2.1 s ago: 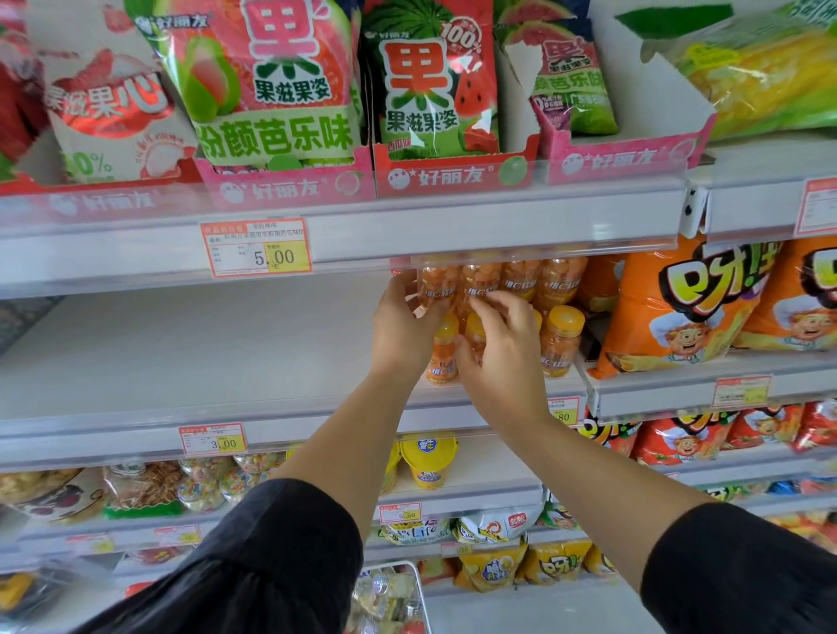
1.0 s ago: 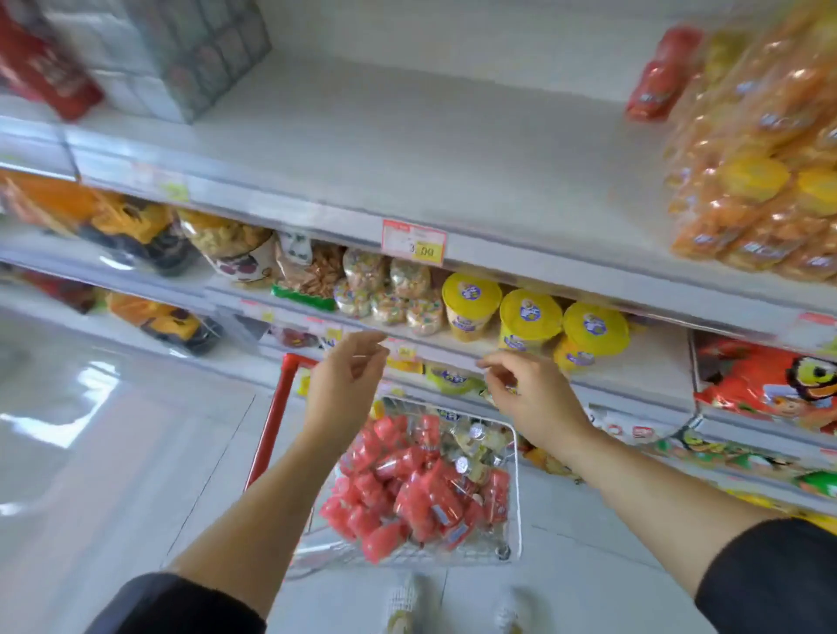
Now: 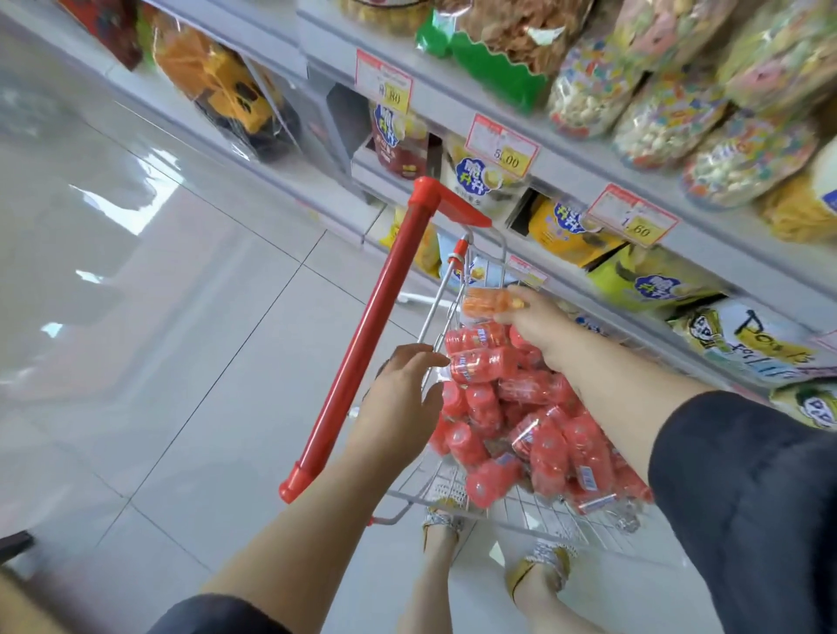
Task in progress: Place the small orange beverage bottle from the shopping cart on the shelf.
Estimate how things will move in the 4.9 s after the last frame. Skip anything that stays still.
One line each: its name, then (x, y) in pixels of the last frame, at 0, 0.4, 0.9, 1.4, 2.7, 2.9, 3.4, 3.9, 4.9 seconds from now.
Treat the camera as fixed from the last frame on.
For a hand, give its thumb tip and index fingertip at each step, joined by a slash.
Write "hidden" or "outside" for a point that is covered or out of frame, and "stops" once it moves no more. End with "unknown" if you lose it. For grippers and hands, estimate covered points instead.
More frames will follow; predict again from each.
small orange bottle with yellow cap: (492, 303) (537, 313) hidden hidden hidden hidden hidden hidden hidden
left hand: (438, 384)/(449, 359) (453, 398)/(460, 371) outside unknown
right hand: (497, 317)/(506, 287) (546, 327)/(540, 315) unknown

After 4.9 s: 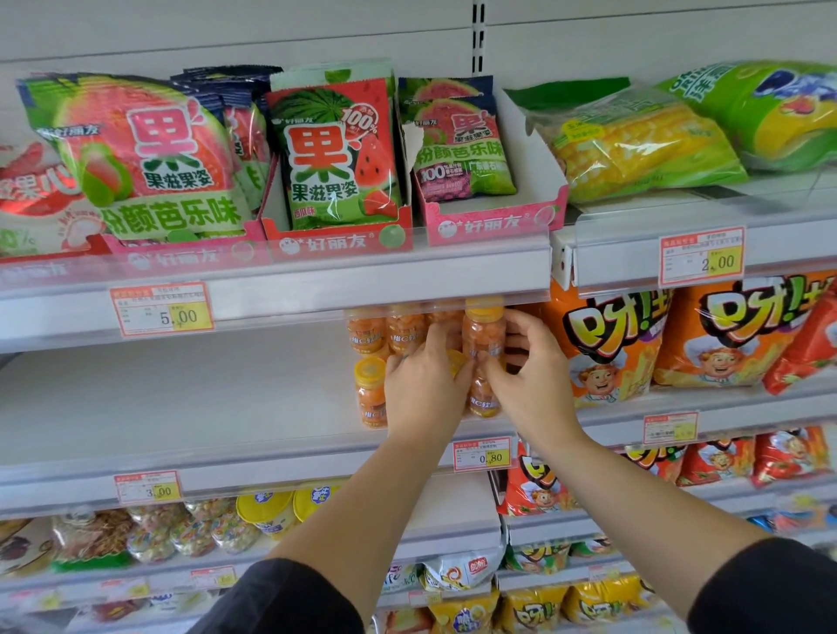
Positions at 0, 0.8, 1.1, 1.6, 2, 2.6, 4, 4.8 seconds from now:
left hand: (472, 351)/(446, 335) (482, 360)/(465, 329) (483, 361)/(463, 335) (479, 359)/(461, 332) (478, 361)/(462, 331) (479, 361)/(458, 333) (483, 355)/(458, 332) (362, 570)/(372, 547)
right hand: (479, 355)/(494, 315) (488, 359)/(506, 318) (485, 359)/(505, 320) (481, 356)/(500, 318) (481, 358)/(503, 318) (487, 360)/(502, 322) (486, 359)/(501, 321) (421, 571)/(414, 556)

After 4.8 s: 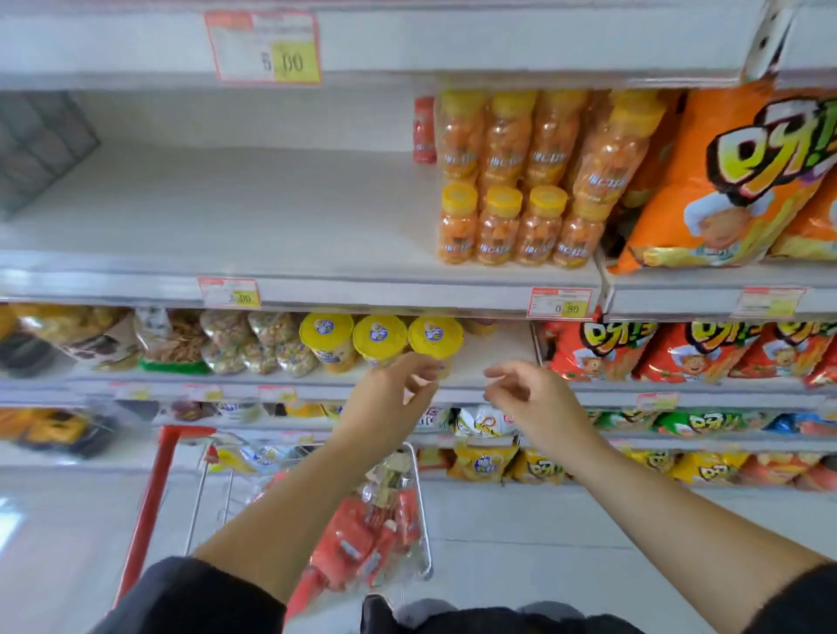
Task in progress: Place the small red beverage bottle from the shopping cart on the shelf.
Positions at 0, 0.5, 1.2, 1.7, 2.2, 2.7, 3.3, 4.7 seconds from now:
small red bottle: hidden hidden (322, 542) (250, 483) (88, 412) (243, 174) (293, 180) (373, 128)
small red bottle: hidden hidden (354, 532) (319, 472) (316, 377) (376, 188) (380, 188) (421, 144)
left hand: (431, 387)/(440, 371) (258, 530)/(271, 513) (337, 558)/(332, 529) (271, 487)/(287, 469) (197, 380)/(255, 388) (308, 194)/(301, 174) (337, 224)/(316, 192) (382, 176)/(403, 150)
right hand: (486, 395)/(481, 383) (339, 531)/(348, 519) (350, 550)/(366, 522) (317, 488)/(320, 466) (286, 395)/(312, 371) (351, 210)/(373, 193) (364, 245)/(391, 219) (381, 201)/(394, 192)

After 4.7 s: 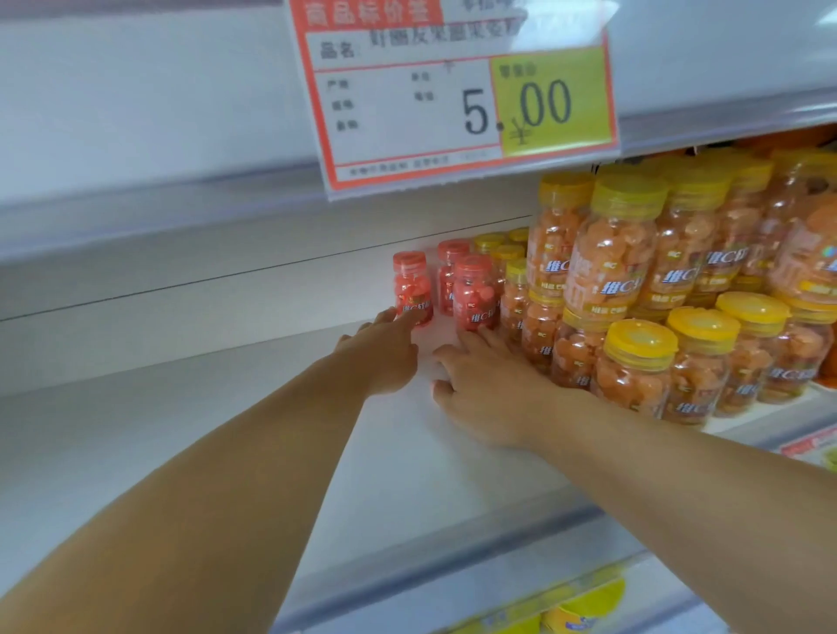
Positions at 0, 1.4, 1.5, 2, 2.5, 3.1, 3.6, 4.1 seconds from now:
small red bottle: hidden hidden hidden outside outside outside outside (403, 389)
small red bottle: hidden hidden hidden outside outside outside (535, 523) (477, 370)
left hand: (412, 345)/(427, 308) outside outside outside outside unknown
right hand: (435, 379)/(439, 361) outside outside outside outside unknown

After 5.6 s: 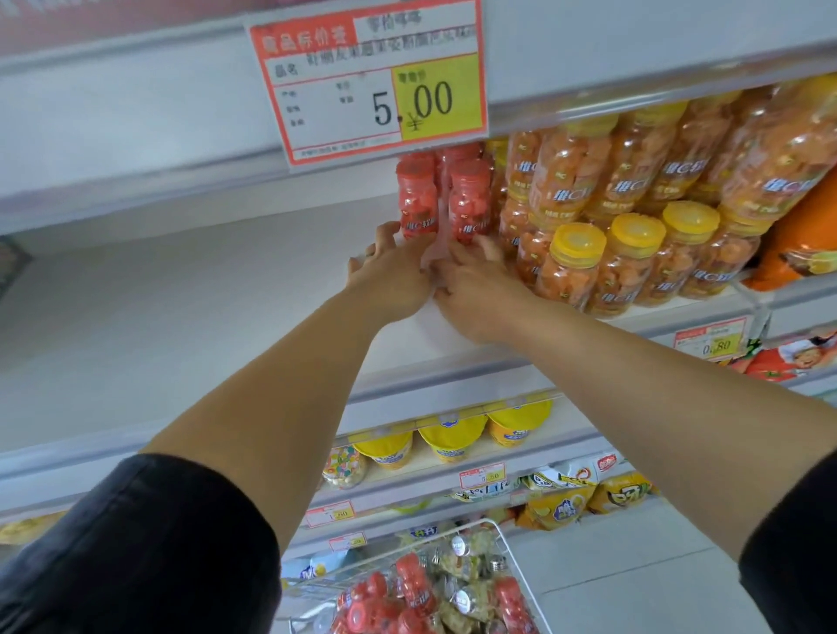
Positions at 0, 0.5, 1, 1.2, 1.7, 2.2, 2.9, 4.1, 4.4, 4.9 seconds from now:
small red bottle: outside outside outside outside outside outside outside (341, 432) (374, 293) (393, 273)
small red bottle: outside outside outside outside outside outside outside (456, 391) (460, 274) (464, 258)
left hand: (424, 270)/(437, 227) (422, 260)/(442, 209) (406, 262)/(427, 222) (391, 286)/(416, 252) outside/(357, 629) outside outside (365, 448)/(356, 420) (400, 317)/(369, 257) (412, 307)/(384, 252)
right hand: (435, 282)/(428, 273) (437, 291)/(433, 257) (437, 292)/(439, 259) (428, 305)/(423, 270) outside outside outside (412, 432)/(469, 345) (431, 310)/(446, 244) (445, 301)/(472, 246)

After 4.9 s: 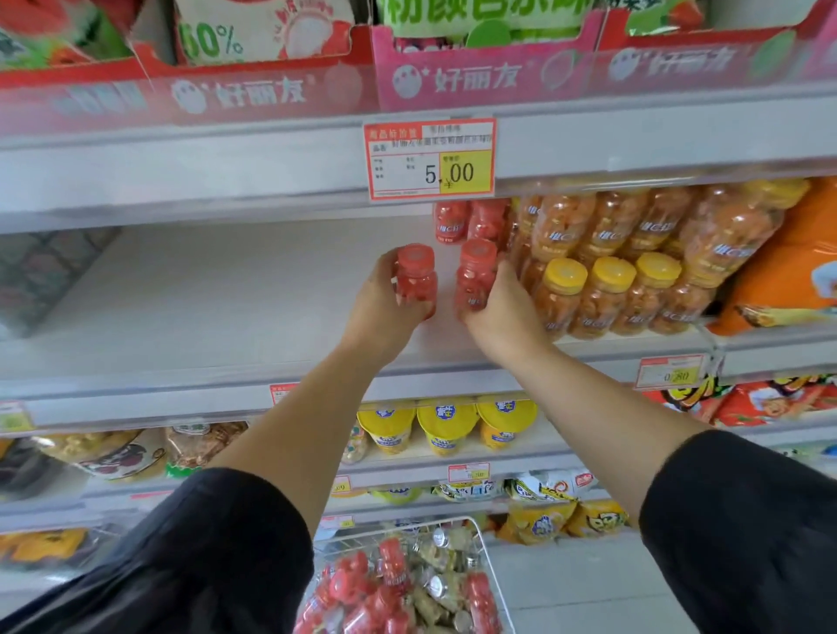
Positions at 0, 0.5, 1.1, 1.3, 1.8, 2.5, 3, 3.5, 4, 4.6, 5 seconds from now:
small red bottle: (416, 280) (418, 275) (449, 235) stops
small red bottle: (476, 276) (474, 269) (489, 248) stops
small red bottle: (375, 609) (375, 609) (375, 609) (375, 609) (375, 609) (375, 609) (375, 609) (379, 609) (375, 617) (352, 557) (359, 462)
small red bottle: (480, 601) (480, 601) (480, 601) (480, 601) (480, 601) (480, 601) (482, 604) (485, 610) (480, 615) (418, 513) (435, 438)
left hand: (429, 308)/(412, 261) (422, 333)/(428, 305) (436, 294)/(458, 257) (434, 291)/(459, 253) (421, 292)/(449, 260) (312, 602)/(338, 583) outside/(365, 619) (371, 633)/(365, 595) outside/(369, 614) (339, 572)/(371, 557) (380, 515)/(390, 466)
right hand: (456, 307)/(484, 266) (452, 332)/(447, 318) (449, 320)/(445, 295) (449, 322)/(445, 295) (451, 324)/(448, 297) (437, 610)/(427, 593) outside/(484, 630) outside/(467, 626) outside (410, 572)/(425, 539) (406, 513)/(440, 421)

